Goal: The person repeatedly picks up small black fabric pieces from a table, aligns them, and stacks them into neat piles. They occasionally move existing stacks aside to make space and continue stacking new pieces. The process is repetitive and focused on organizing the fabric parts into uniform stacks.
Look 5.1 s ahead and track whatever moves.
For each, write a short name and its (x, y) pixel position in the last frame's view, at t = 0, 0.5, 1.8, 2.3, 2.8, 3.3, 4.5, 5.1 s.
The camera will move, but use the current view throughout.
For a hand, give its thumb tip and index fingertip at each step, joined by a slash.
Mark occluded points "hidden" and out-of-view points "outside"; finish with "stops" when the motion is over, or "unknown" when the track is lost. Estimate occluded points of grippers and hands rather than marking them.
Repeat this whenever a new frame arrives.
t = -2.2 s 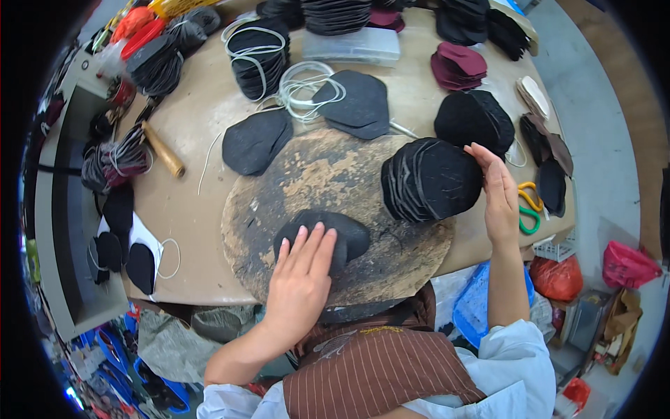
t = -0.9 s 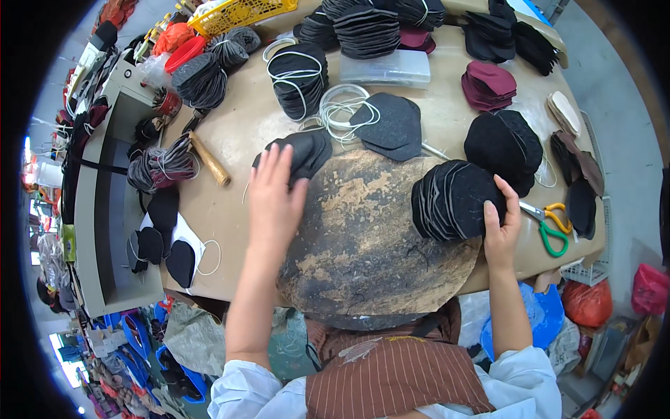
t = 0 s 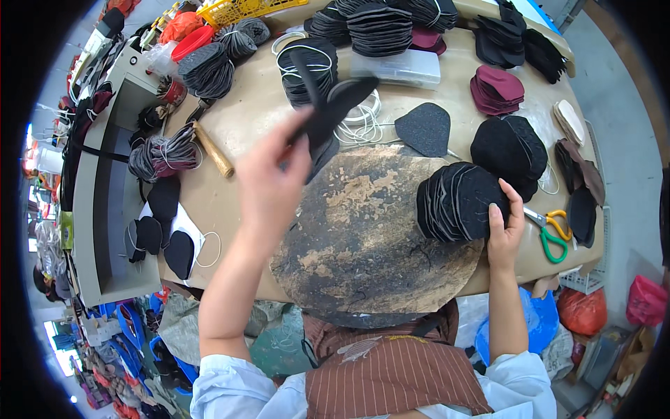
stack of gray fabric pieces: (330, 110) (354, 188) stops
gray fabric piece: (424, 129) (425, 129) (385, 271) hidden hidden hidden hidden hidden
black fabric piece with chalk marks: (482, 201) (481, 200) (460, 279) (376, 277) (378, 276) (377, 276) (379, 276) (387, 274)
left hand: (306, 148)/(314, 123) (406, 157)/(420, 137) (360, 332)/(361, 304) (371, 333)/(367, 307) (363, 333)/(351, 311) (365, 334)/(349, 310) (376, 335)/(375, 304) (378, 331)/(379, 287)
right hand: (490, 206)/(499, 182) (492, 206)/(502, 182) (484, 250)/(483, 228) (391, 263)/(394, 250) (390, 264)/(393, 249) (387, 265)/(392, 251) (383, 267)/(390, 252) (392, 265)/(399, 255)

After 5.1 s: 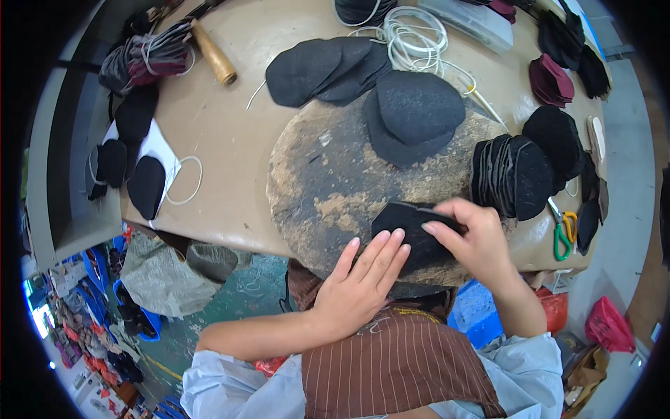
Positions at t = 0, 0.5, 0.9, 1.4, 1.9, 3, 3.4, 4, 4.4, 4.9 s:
black fabric piece with chalk marks: (414, 236) (411, 247) (273, 166) (273, 166) (273, 166) (273, 166) (273, 166) (273, 166) hidden hidden
gray fabric piece: (420, 107) (420, 107) (420, 107) (424, 100) (388, 228) hidden hidden hidden hidden hidden
black fabric piece with chalk marks: (532, 179) (532, 179) (532, 179) (538, 178) (434, 254) (411, 242) (407, 245) (277, 189) (278, 176) (278, 176)
black embossed fabric piece: hidden hidden hidden hidden (526, 178) (526, 178) (526, 178) (526, 178) (527, 187) (430, 287)
left hand: (383, 297)/(400, 248) (398, 244)/(383, 185) (369, 151)/(370, 112) (413, 140)/(410, 130) (376, 306)/(380, 277) (383, 306)/(384, 271) (390, 309)/(377, 271) (263, 186)/(227, 145) (386, 296)/(383, 248) (392, 295)/(401, 292)
right hand: (428, 227)/(434, 217) (452, 244)/(462, 241) (528, 189)/(545, 156) (545, 182)/(562, 166) (451, 245)/(459, 232) (425, 237)/(432, 225) (433, 251)/(443, 248) (534, 185)/(550, 164) (526, 204)/(545, 193) (455, 261)/(455, 252)

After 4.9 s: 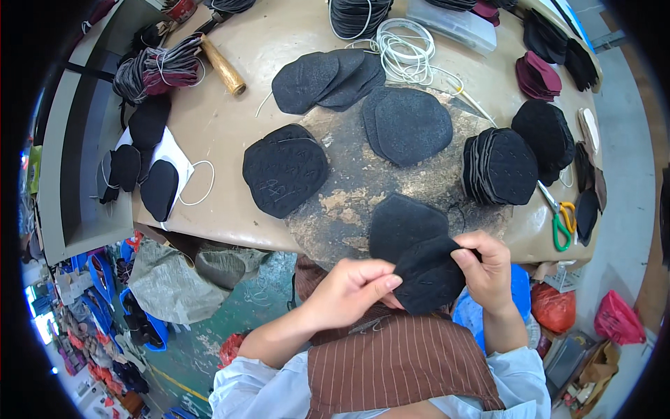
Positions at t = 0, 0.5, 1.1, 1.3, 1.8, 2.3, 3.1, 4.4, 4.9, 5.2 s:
black embossed fabric piece: (431, 274) (414, 285) (420, 266) (419, 240) (411, 238) (410, 236) (408, 245) (299, 179) stops
black embossed fabric piece: (513, 167) (513, 167) (513, 167) (513, 167) (513, 167) (513, 167) (513, 167) (432, 234) (619, 183) (536, 208)
left hand: (394, 283)/(403, 280) (397, 271)/(398, 253) (373, 279)/(380, 278) (366, 283)/(356, 268) (382, 295)/(378, 273) (377, 286)/(383, 263) (401, 297)/(381, 266) (383, 297)/(390, 267) stops
right hand: (454, 250)/(454, 241) (422, 262)/(420, 253) (435, 241)/(436, 232) (430, 224)/(432, 212) (418, 226)/(423, 212) (416, 220)/(425, 214) (438, 236)/(448, 238) (451, 223)/(456, 201) (629, 199)/(637, 187) (550, 186)/(533, 182)

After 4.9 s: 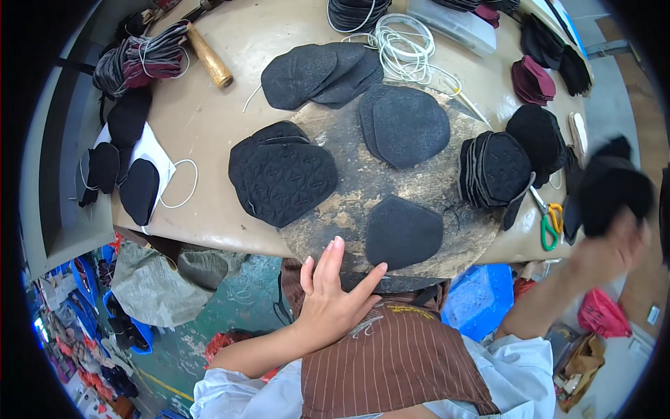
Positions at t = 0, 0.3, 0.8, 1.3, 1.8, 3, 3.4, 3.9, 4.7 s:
black embossed fabric piece: (612, 194) (534, 217) (405, 237) (404, 239) (405, 238) (287, 187) stops
black embossed fabric piece: hidden hidden (497, 161) (497, 161) (497, 161) (522, 225) (414, 236) (407, 237) (408, 237)
left hand: (371, 299)/(382, 270) (371, 297)/(382, 268) (367, 301)/(377, 276) (361, 291)/(380, 266) (381, 297)/(374, 272) (373, 294)/(384, 268) (372, 300)/(380, 270) (372, 298)/(378, 270) (409, 283)/(389, 249)
right hand: (619, 207)/(627, 196) (545, 193)/(528, 188) (410, 230)/(415, 217) (411, 235)/(421, 220) (413, 229)/(425, 221) (531, 234)/(537, 206) (425, 232)/(424, 223) (416, 234)/(416, 224) (432, 228)/(446, 228)

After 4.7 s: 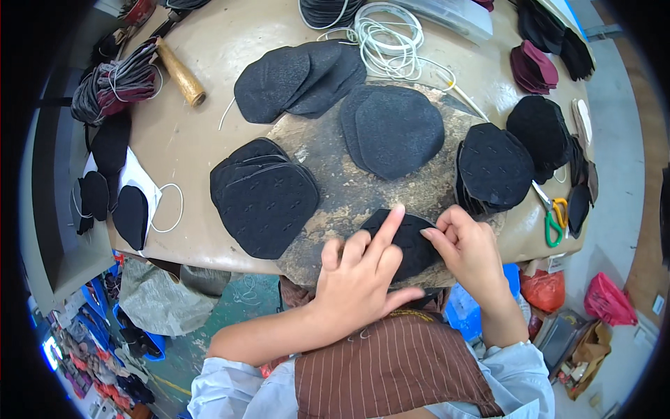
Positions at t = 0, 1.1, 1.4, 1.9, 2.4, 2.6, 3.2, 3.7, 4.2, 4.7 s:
black embossed fabric piece: (403, 246) (274, 200) (274, 200) (274, 200) (274, 200) (274, 200) (274, 200) hidden hidden hidden
gray fabric piece: (399, 132) (399, 246) (371, 236) hidden hidden hidden hidden hidden hidden hidden
black embossed fabric piece: (496, 164) (510, 174) (408, 251) (403, 252) (402, 253) (404, 251) (407, 252) (273, 180) (269, 195) (269, 195)
gray fabric piece: hidden (389, 127) (389, 127) (389, 127) (389, 127) (389, 127) (389, 127) (389, 127) (387, 118) (403, 252)
left hand: (406, 293)/(383, 260) (381, 297)/(387, 276) (374, 313)/(376, 285) (369, 312)/(368, 289) (368, 306)/(374, 277) (366, 304)/(372, 276) (399, 267)/(387, 218) (279, 203)/(236, 162) (406, 195)/(411, 151) (396, 291)/(404, 266)
right hand: (429, 235)/(444, 234) (507, 180)/(515, 158) (420, 248)/(422, 235) (408, 249)/(411, 235) (409, 249)/(416, 235) (407, 245)/(416, 232) (428, 246)/(440, 245) (519, 202)/(524, 198) (512, 172)/(525, 143) (527, 182)/(539, 160)

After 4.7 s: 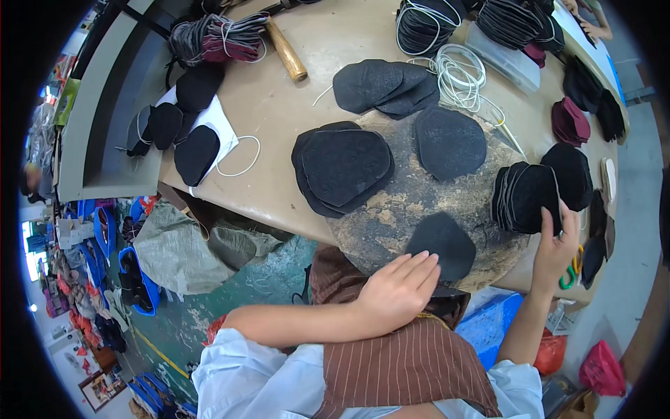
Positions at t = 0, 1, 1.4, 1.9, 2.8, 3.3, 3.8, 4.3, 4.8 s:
black embossed fabric piece: (537, 198) (440, 254) (442, 253) (448, 250) (301, 205) (318, 157) stops
black fabric piece: hidden (531, 198) (531, 198) (531, 198) (413, 157) (423, 281) (399, 277) (251, 124) (251, 124)
left hand: (425, 284)/(438, 262) (392, 302)/(397, 283) (410, 304)/(430, 272) (450, 288)/(449, 246) (269, 190)/(251, 166) (423, 280)/(424, 205) (386, 296)/(390, 284) (202, 110)/(177, 104) (159, 128)/(153, 109)
right hand: (550, 215)/(563, 198) (456, 256)/(462, 251) (455, 256)/(461, 250) (463, 257)/(477, 251) (441, 159)/(441, 149) (447, 251)/(446, 245) (450, 217)/(451, 223) (473, 225)/(475, 219) (483, 237)/(487, 218)

